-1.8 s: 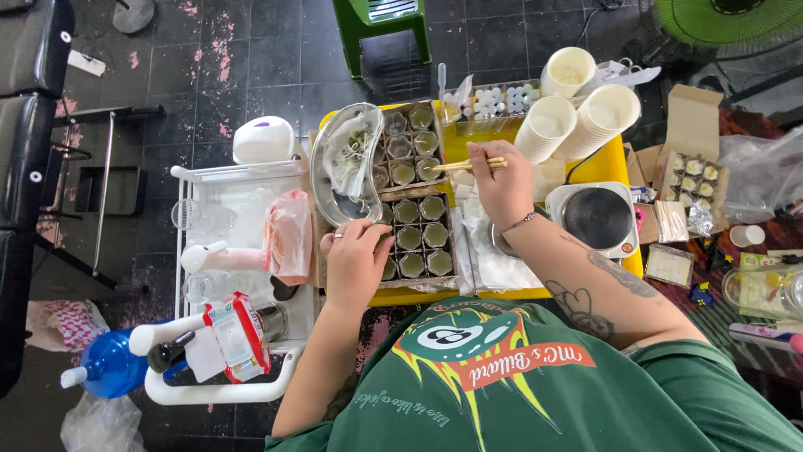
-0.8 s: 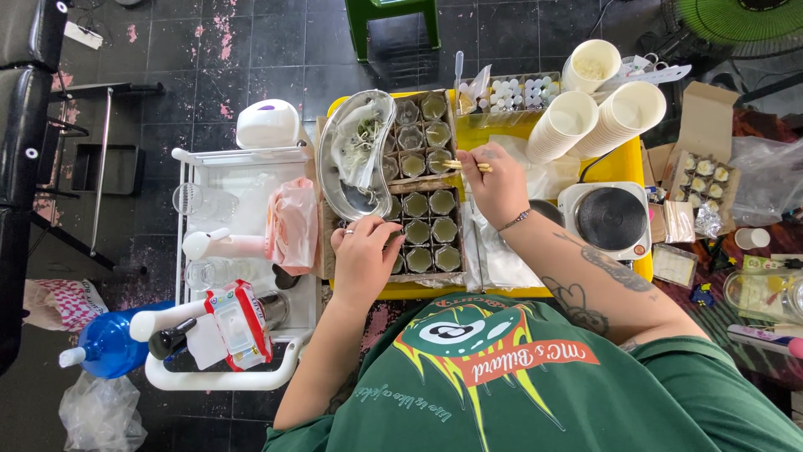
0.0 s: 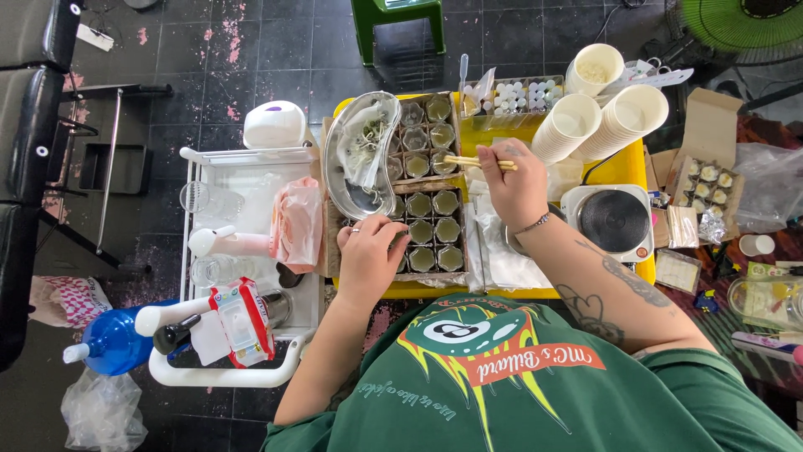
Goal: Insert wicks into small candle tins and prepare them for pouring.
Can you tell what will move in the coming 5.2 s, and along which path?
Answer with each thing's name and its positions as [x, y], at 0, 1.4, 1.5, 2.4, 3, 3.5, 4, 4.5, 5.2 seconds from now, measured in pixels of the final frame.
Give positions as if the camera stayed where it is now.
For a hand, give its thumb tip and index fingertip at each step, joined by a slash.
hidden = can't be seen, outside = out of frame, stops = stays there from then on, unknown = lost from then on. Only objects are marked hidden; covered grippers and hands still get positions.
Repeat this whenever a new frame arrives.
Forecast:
pair of wooden chopsticks: [479, 162] [485, 173] [485, 173] [486, 174] [491, 175] [500, 173] [519, 168] [609, 227] [630, 256]
white candle wick with metal tab: hidden hidden hidden hidden hidden [374, 157] [401, 170] [475, 184] [528, 206]
left hand: [408, 240]/[404, 231] [367, 150]/[366, 145] [368, 149]/[367, 146] [368, 149]/[370, 145] [375, 148]/[370, 143] [370, 150]/[368, 148] [395, 174]/[395, 159] [467, 183]/[474, 172] [516, 209]/[529, 196]
right hand: [481, 149]/[486, 156] [491, 166]/[493, 174] [491, 167]/[493, 174] [492, 168]/[494, 175] [498, 168]/[499, 177] [517, 160]/[509, 170] [548, 158]/[535, 168] [672, 226]/[645, 236] [701, 265]/[670, 270]

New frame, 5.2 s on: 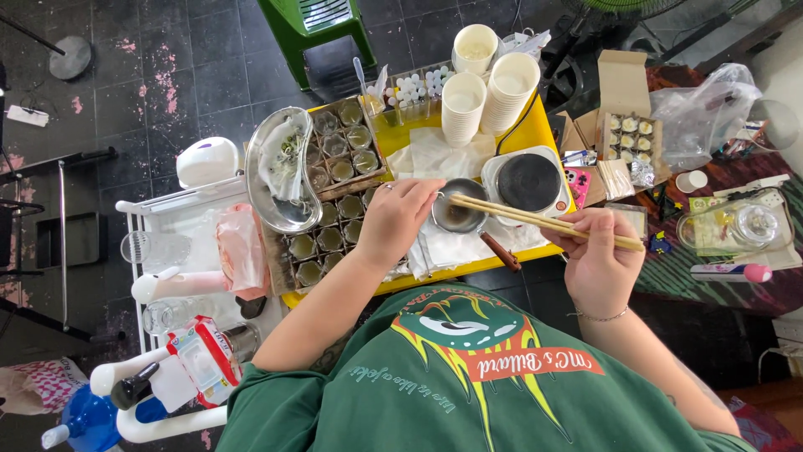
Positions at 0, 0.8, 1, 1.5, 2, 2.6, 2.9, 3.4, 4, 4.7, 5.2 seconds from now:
pair of wooden chopsticks: [546, 222] [522, 235] [518, 243] [524, 244] [525, 240] [540, 233] [544, 231] [549, 229] [554, 228] stops
white candle wick with metal tab: [442, 193] [441, 197] [438, 200] [438, 207] [434, 201] [425, 195] hidden hidden hidden hidden hidden
left hand: [433, 199]/[440, 184] [437, 205]/[445, 189] [437, 205]/[442, 191] [435, 212]/[429, 202] [427, 207]/[425, 202] [416, 199]/[413, 195] [358, 173]/[356, 173] [343, 167]/[342, 167] [341, 172]/[344, 174] [336, 168]/[340, 169] [342, 167]/[345, 168]
right hand: [605, 217]/[582, 227] [561, 237]/[546, 243] [548, 250]/[543, 252] [549, 252]/[545, 254] [553, 247]/[548, 249] [582, 237]/[568, 244] [588, 233]/[572, 240] [593, 229]/[576, 237] [602, 231]/[582, 235] stops

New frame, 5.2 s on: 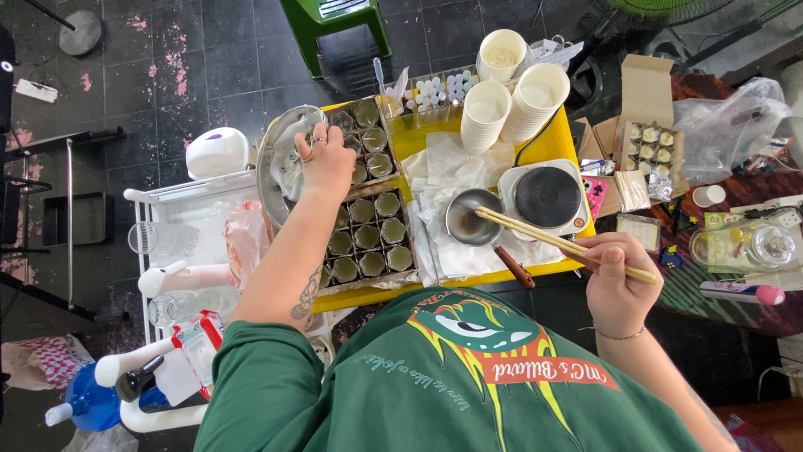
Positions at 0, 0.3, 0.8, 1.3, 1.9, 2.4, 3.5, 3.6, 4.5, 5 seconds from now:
pair of wooden chopsticks: [565, 244] [564, 243] [562, 241] [549, 239] [520, 256] [522, 260] [522, 244] [528, 244] [497, 257] [494, 260]
white candle wick with metal tab: hidden hidden hidden hidden hidden hidden [348, 197] [358, 205] [469, 247] [469, 264]
left hand: [346, 167]/[349, 167] [347, 168]/[351, 168] [315, 154]/[324, 150] [294, 192]/[288, 187] [309, 166]/[303, 157] [305, 158]/[304, 155] [337, 198]/[346, 202] [348, 208]/[356, 209] [457, 268]/[460, 241] [470, 279]/[473, 255]
right hand: [616, 252]/[592, 253] [615, 250]/[590, 252] [614, 247]/[591, 250] [605, 243]/[575, 252] [571, 266]/[545, 272] [574, 271]/[549, 275] [585, 246]/[554, 256] [591, 243]/[559, 253] [485, 290]/[480, 258] [483, 276]/[481, 259]

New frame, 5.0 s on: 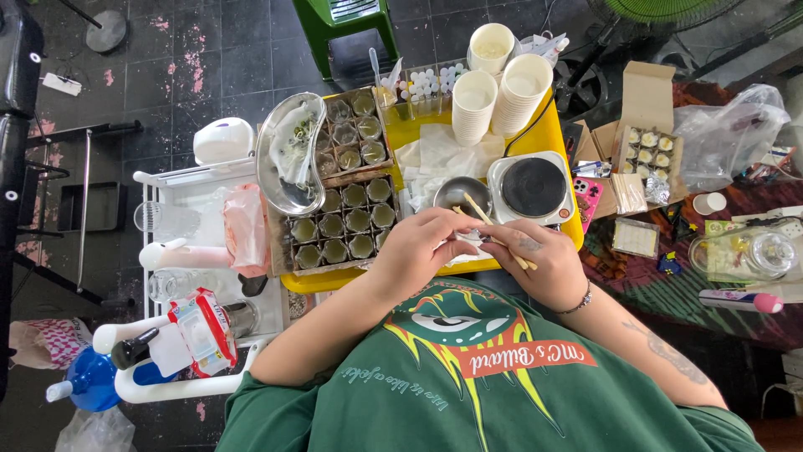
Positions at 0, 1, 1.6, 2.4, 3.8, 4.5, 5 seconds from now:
pair of wooden chopsticks: [497, 232] [487, 238] [498, 238] [525, 240] [530, 240] [527, 243] [517, 247]
white candle wick with metal tab: [472, 235] [455, 238] [444, 230] hidden [384, 187] stops
left hand: [472, 248]/[476, 223] [452, 246]/[443, 235] [431, 235]/[427, 229] [377, 187]/[375, 188] [336, 179]/[345, 173] [314, 152]/[308, 143] [325, 143]/[309, 136]
right hand: [485, 248]/[484, 230] [476, 252]/[474, 232] [487, 257]/[484, 228] [525, 244]/[521, 229] [533, 243]/[528, 230] [531, 240]/[529, 231] [521, 246]/[519, 237]

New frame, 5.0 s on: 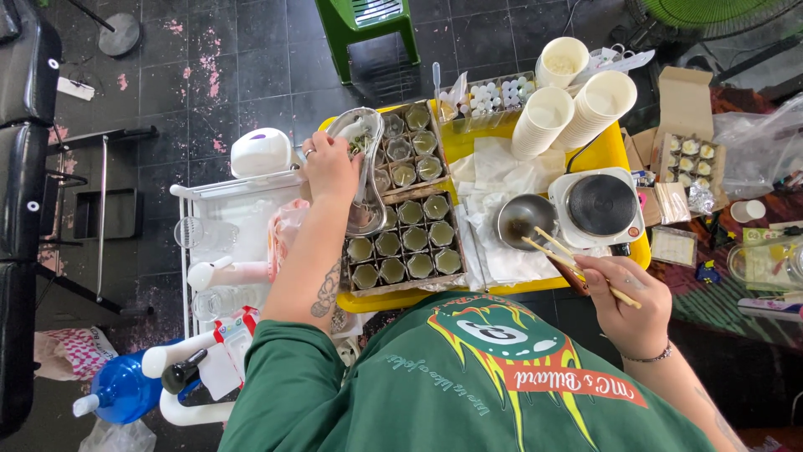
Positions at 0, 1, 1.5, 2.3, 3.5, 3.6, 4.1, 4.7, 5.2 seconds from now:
pair of wooden chopsticks: [583, 269] [620, 257] [652, 260] [673, 250] [643, 243] [645, 246] [646, 239] [613, 230] [610, 236]
left hand: [361, 159]/[345, 152] [356, 159]/[347, 152] [351, 153]/[346, 151] [357, 157]/[351, 154] [333, 148]/[332, 147] [339, 156]/[330, 148] [340, 168]/[334, 154] [333, 166]/[329, 147] [330, 165]/[327, 146]
right hand: [587, 267]/[584, 258] [590, 264]/[586, 256] [595, 265]/[590, 257] [600, 263]/[593, 256] [592, 253]/[585, 246] [590, 252]/[583, 245] [572, 246]/[565, 237] [598, 235]/[587, 233] [588, 248]/[585, 242]

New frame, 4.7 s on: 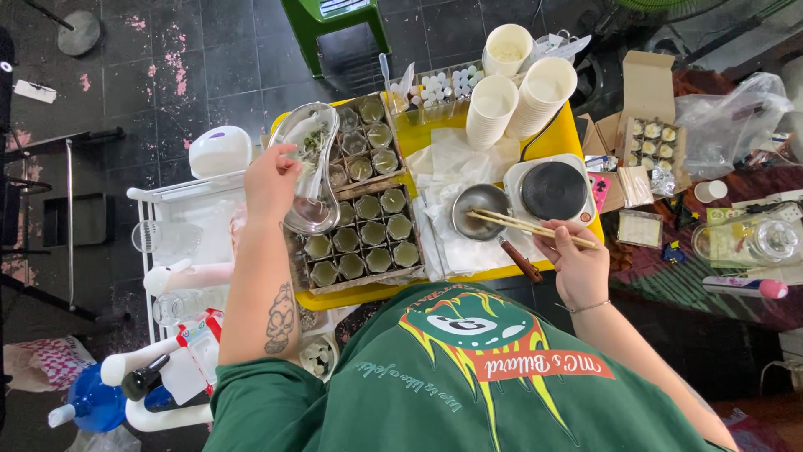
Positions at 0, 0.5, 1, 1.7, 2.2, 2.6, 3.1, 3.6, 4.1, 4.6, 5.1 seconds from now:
pair of wooden chopsticks: [533, 229] [536, 233] [525, 235] [512, 237] [512, 231] [513, 267] stops
white candle wick with metal tab: [301, 156] [298, 154] [303, 158] [303, 162] [302, 163] [303, 162] [404, 223] [420, 249] [420, 258] [435, 266] [438, 272]
left hand: [299, 167]/[293, 148] [295, 166]/[291, 147] [303, 167]/[298, 150] [301, 171]/[296, 154] [302, 174]/[297, 156] [304, 171]/[298, 153] [390, 234]/[384, 190] [417, 257]/[407, 193] [418, 265]/[421, 213] [427, 276]/[430, 266] [427, 274]/[421, 267]
right hand: [563, 228]/[553, 225] [554, 241]/[552, 235] [543, 240]/[539, 232] [570, 244]/[549, 241] [556, 236]/[541, 236] [591, 256]/[587, 270] [413, 253]/[409, 218] [424, 272]/[421, 245] [433, 276]/[426, 259] [445, 279]/[438, 260] [454, 288]/[445, 271]

